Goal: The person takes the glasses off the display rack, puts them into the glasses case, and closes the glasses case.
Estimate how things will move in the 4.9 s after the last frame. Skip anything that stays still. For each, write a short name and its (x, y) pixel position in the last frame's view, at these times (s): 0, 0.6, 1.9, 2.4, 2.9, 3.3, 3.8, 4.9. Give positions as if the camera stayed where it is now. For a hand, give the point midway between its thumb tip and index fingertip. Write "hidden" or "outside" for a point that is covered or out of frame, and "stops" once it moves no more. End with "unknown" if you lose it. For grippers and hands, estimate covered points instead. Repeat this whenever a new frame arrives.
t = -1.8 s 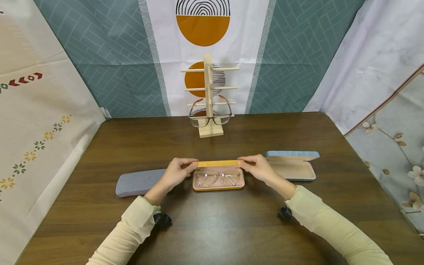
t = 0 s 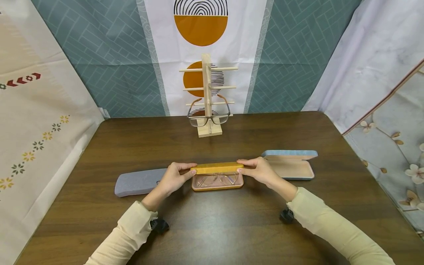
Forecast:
left hand: (195, 169) (194, 172) (194, 177) (193, 175) (190, 170) (188, 164) (185, 154) (181, 134)
right hand: (235, 167) (236, 169) (235, 176) (236, 173) (239, 167) (239, 163) (236, 153) (230, 132)

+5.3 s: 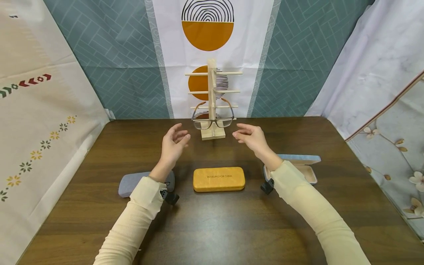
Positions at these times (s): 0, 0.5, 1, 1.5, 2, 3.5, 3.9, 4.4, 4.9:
left hand: (183, 129) (183, 122) (185, 119) (187, 117) (191, 117) (190, 116) (189, 118) (188, 119) (188, 121)
right hand: (233, 128) (233, 121) (233, 115) (232, 112) (231, 112) (231, 112) (231, 113) (232, 115) (233, 118)

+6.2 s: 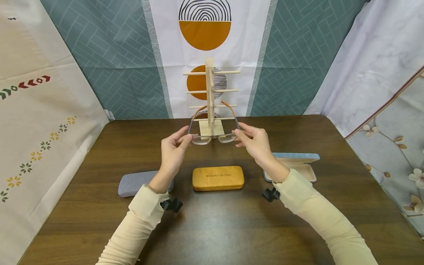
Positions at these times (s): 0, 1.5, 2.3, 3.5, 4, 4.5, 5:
dark-framed glasses with orange temples: (214, 137) (215, 150) (215, 158) (216, 166) stops
left hand: (188, 130) (188, 145) (188, 151) (190, 160) (192, 162) stops
right hand: (235, 126) (236, 140) (237, 146) (237, 155) stops

